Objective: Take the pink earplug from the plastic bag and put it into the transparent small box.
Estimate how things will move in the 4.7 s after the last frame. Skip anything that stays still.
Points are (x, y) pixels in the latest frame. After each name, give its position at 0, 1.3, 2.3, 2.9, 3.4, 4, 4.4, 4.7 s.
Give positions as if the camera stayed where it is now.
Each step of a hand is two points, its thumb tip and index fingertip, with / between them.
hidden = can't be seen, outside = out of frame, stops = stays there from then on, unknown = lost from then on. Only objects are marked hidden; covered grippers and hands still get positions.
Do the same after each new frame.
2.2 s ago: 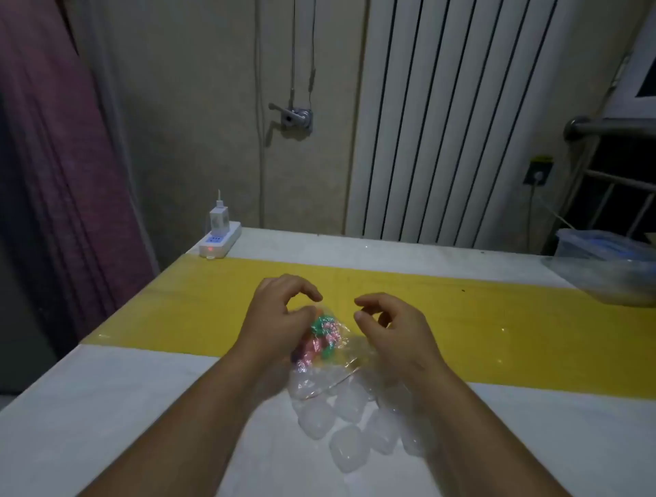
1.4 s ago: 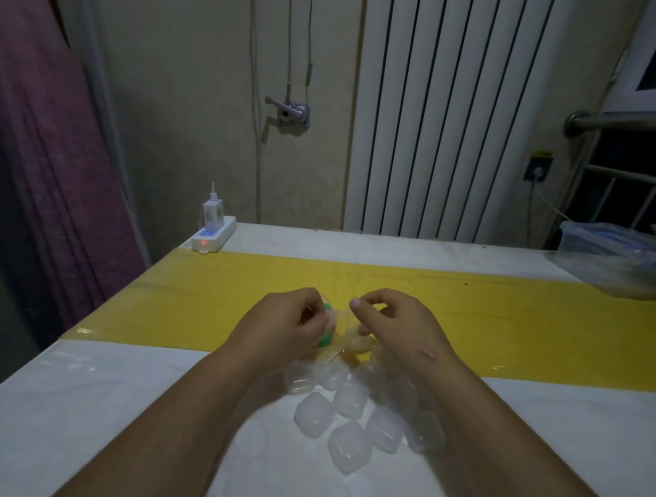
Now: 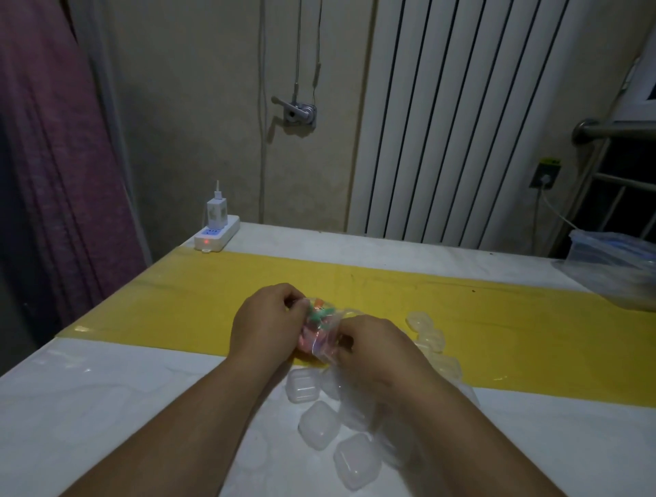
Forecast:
clear plastic bag of colorful earplugs: (319, 330) (319, 328) (319, 330) (317, 331) (323, 330) (337, 326) (344, 326) (344, 326)
pair of pink earplugs: hidden hidden (336, 359) (331, 358) (345, 343) (357, 319) (363, 311) (355, 314)
left hand: (303, 297)/(306, 303) (302, 297)/(304, 306) (300, 297)/(303, 304) (298, 296)/(302, 304) (307, 307)/(319, 287) (324, 329)/(323, 325) (334, 300)/(350, 285) (351, 311)/(343, 310)
right hand: (324, 344)/(318, 338) (319, 334)/(327, 330) (327, 345)/(328, 343) (323, 355)/(324, 351) (338, 347)/(332, 345) (359, 313)/(362, 309) (361, 304)/(374, 301) (355, 316)/(365, 306)

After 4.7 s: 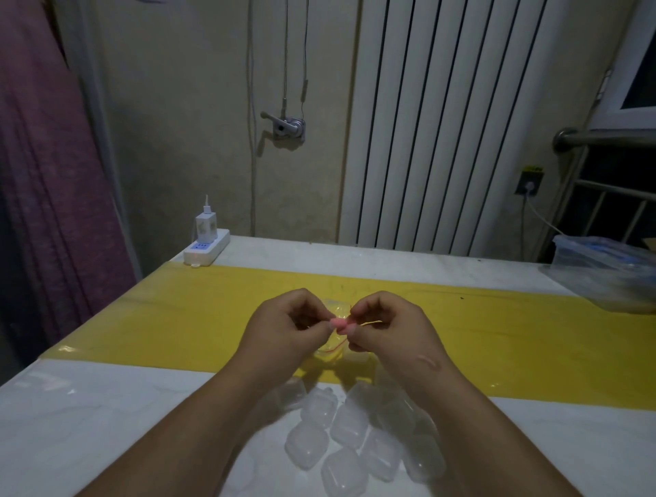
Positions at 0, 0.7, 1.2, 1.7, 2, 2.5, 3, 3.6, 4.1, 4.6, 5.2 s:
pair of pink earplugs: (341, 325) (349, 320) (342, 319) (340, 319) (353, 317) (368, 334) (352, 335) (355, 334) (345, 337) (345, 340) (345, 344)
small transparent box: (290, 394) (290, 394) (290, 394) (290, 394) (296, 391) (331, 330) (337, 322) (329, 318) (332, 318) (325, 317) (333, 321)
left hand: (338, 322)/(329, 322) (334, 327)/(336, 314) (336, 327)/(333, 313) (316, 330)/(328, 316) (300, 402)/(327, 381) (324, 341)/(337, 308) (323, 320)/(329, 305) (332, 328)/(331, 305) (338, 323)/(323, 317) (341, 323)/(324, 306) (344, 323)/(330, 315)
right hand: (342, 327)/(352, 317) (352, 321)/(358, 310) (344, 309)/(346, 302) (335, 318)/(341, 315) (350, 317)/(353, 313) (380, 331)/(362, 330) (350, 318)/(343, 327) (357, 325)/(347, 325) (341, 320)/(337, 339) (342, 317)/(336, 336) (337, 323)/(338, 345)

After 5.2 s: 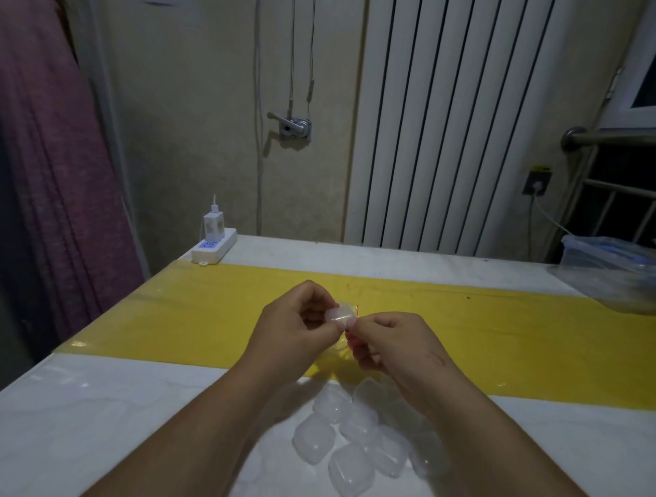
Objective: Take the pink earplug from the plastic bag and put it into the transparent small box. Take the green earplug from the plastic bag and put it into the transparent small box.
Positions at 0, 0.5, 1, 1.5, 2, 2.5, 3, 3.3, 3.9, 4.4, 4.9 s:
clear plastic bag of colorful earplugs: (334, 335) (334, 335) (334, 335) (334, 335) (334, 335) (334, 335) (334, 335) (334, 335) (334, 335) (311, 326) (307, 323)
pair of pink earplugs: (352, 340) (355, 335) (366, 321) (376, 308) (342, 313) (350, 314) (350, 309) (346, 313) (330, 352) (296, 392) (296, 392)
small transparent box: (340, 317) (344, 313) (340, 307) (330, 314) (328, 315) (334, 313) (349, 308) (348, 312) (328, 352) (295, 390) (295, 390)
left hand: (350, 320)/(337, 312) (353, 311)/(344, 298) (329, 289)/(333, 278) (339, 324)/(344, 294) (345, 329)/(345, 297) (343, 317)/(336, 283) (339, 310)/(345, 290) (342, 314)/(340, 288) (269, 286)/(290, 279) (276, 317)/(303, 300) (293, 322)/(303, 305)
right hand: (344, 320)/(345, 341) (347, 317)/(350, 333) (353, 328)/(351, 339) (382, 303)/(372, 293) (347, 308)/(344, 305) (349, 306)/(366, 297) (366, 301)/(359, 297) (345, 301)/(347, 306) (318, 345)/(338, 337) (364, 320)/(353, 314) (335, 322)/(321, 325)

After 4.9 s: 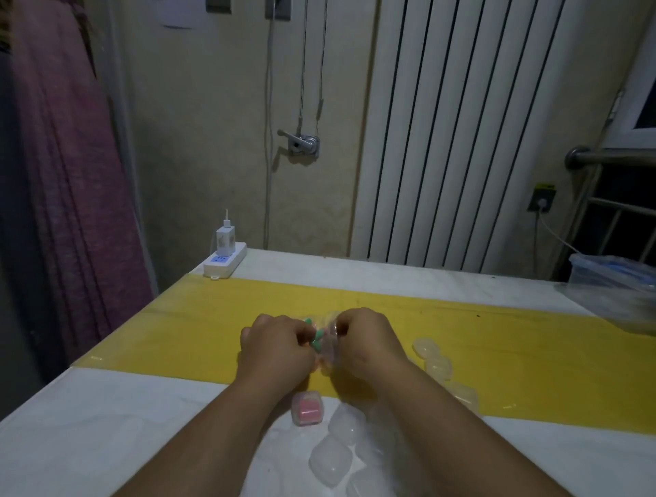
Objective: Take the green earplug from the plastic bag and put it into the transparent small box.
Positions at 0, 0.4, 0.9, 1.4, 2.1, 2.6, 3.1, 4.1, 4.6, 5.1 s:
pair of green earplugs: hidden hidden hidden hidden (369, 336) (374, 353) (366, 343) (385, 343) (384, 344) (382, 367)
small transparent box: (347, 423) (347, 423) (347, 423) (347, 423) (347, 423) (347, 423) (347, 423) (350, 424) (345, 408) (355, 342)
left hand: (307, 340)/(315, 323) (302, 333)/(307, 334) (301, 329)/(302, 327) (297, 325)/(302, 327) (304, 329)/(311, 329) (366, 340)/(376, 332) (357, 343)/(356, 339) (359, 413)/(366, 393) (351, 408)/(360, 390) (345, 356)/(363, 333)
right hand: (348, 341)/(334, 343) (334, 343)/(338, 344) (317, 338)/(311, 332) (314, 339)/(322, 324) (375, 333)/(369, 337) (375, 351)/(371, 355) (370, 354)/(379, 351) (389, 339)/(385, 330) (390, 339)/(387, 335) (379, 340)/(371, 359)

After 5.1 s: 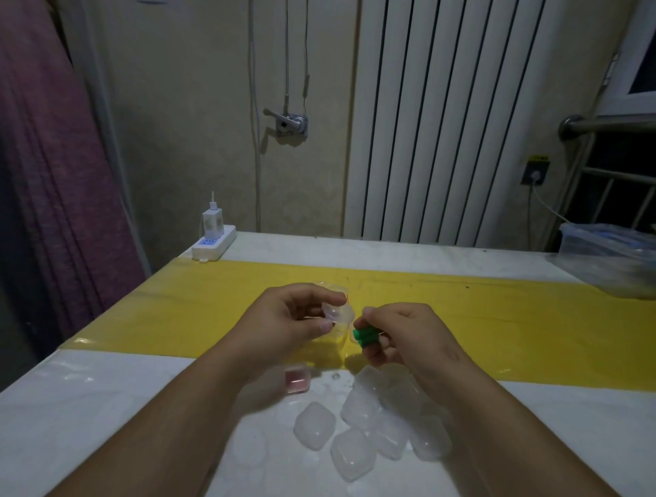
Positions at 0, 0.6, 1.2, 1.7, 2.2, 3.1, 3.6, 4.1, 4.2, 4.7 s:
pair of green earplugs: (366, 335) (360, 333) (355, 334) (358, 335) (358, 338) (364, 339) (366, 322) (344, 313) (343, 313) (348, 318)
left hand: (328, 326)/(345, 303) (344, 320)/(346, 288) (346, 319)/(347, 299) (353, 319)/(345, 310) (346, 323)/(331, 304) (333, 290)/(348, 277) (346, 329)/(347, 301) (355, 330)/(355, 289) (357, 329)/(354, 291) (350, 334)/(348, 289)
right hand: (362, 310)/(355, 328) (354, 307)/(348, 325) (345, 317)/(341, 324) (353, 315)/(351, 335) (354, 325)/(344, 326) (351, 323)/(354, 341) (362, 311)/(361, 311) (353, 309)/(350, 305) (352, 312)/(347, 310) (353, 304)/(362, 297)

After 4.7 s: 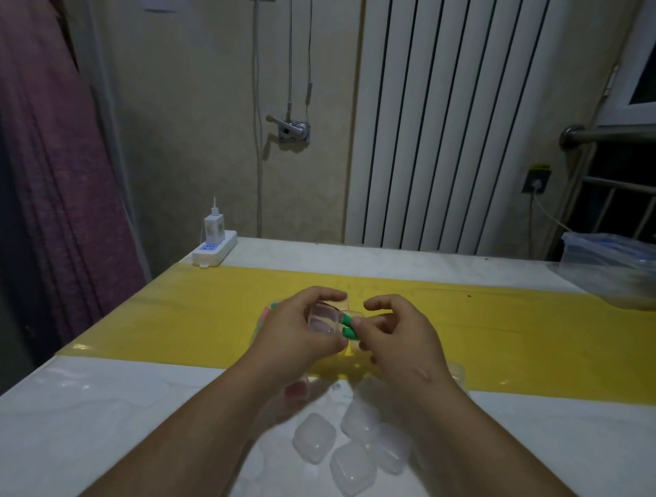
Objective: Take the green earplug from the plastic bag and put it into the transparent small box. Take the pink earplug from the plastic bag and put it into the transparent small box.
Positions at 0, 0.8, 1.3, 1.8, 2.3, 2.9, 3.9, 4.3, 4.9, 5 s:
clear plastic bag of colorful earplugs: (273, 309) (273, 309) (273, 309) (314, 323) (305, 318) (305, 319) (303, 320) (304, 323) (312, 321) (315, 320)
pair of green earplugs: (348, 327) (357, 319) (345, 372) (330, 390) stops
small transparent box: (334, 321) (357, 318) (343, 371) (329, 389) stops
left hand: (351, 343)/(349, 298) (336, 307)/(334, 297) (265, 309)/(293, 289) (289, 315)/(300, 299) (294, 309)/(300, 300) stops
right hand: (354, 313)/(363, 305) (359, 308)/(351, 315) (336, 356)/(351, 357) (356, 322)/(345, 314) (324, 320)/(313, 325) (313, 324)/(310, 315) (307, 327)/(300, 330) (308, 337)/(307, 336) (333, 300)/(334, 303) (341, 300)/(341, 300)

